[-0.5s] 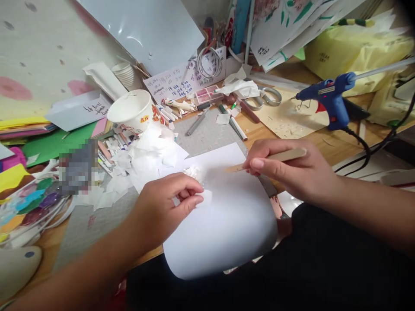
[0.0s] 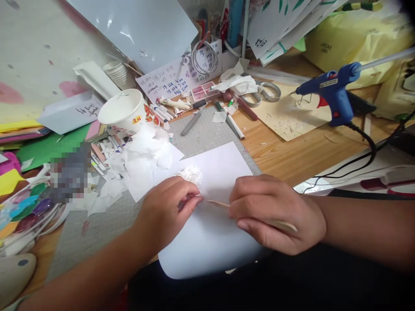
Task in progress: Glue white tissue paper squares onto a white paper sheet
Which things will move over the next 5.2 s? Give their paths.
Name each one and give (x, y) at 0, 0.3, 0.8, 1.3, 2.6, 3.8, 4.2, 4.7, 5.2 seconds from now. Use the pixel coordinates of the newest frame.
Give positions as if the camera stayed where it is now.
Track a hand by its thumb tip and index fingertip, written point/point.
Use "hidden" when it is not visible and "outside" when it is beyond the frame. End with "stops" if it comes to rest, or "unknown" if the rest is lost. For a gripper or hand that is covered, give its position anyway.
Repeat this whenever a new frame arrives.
thin wooden stick: (253, 215) (241, 218) (232, 219) (226, 219) (232, 215) (234, 217) (235, 219) (235, 217) (234, 203)
white tissue paper square: hidden hidden hidden hidden hidden hidden (156, 161) (153, 157) (197, 180)
left hand: (195, 196)/(195, 199) (193, 196)/(196, 197) (190, 195)/(197, 197) (192, 211)/(202, 205) (146, 176)/(152, 174) (155, 162)/(157, 165) (154, 162)/(154, 165) (145, 155)/(147, 155) (181, 177)/(181, 179)
right hand: (244, 222)/(236, 227) (237, 226)/(225, 224) (230, 221)/(222, 224) (224, 222)/(217, 221) (233, 221)/(219, 223) (233, 223)/(219, 222) (233, 224)/(220, 222) (233, 224)/(222, 222) (231, 207)/(220, 206)

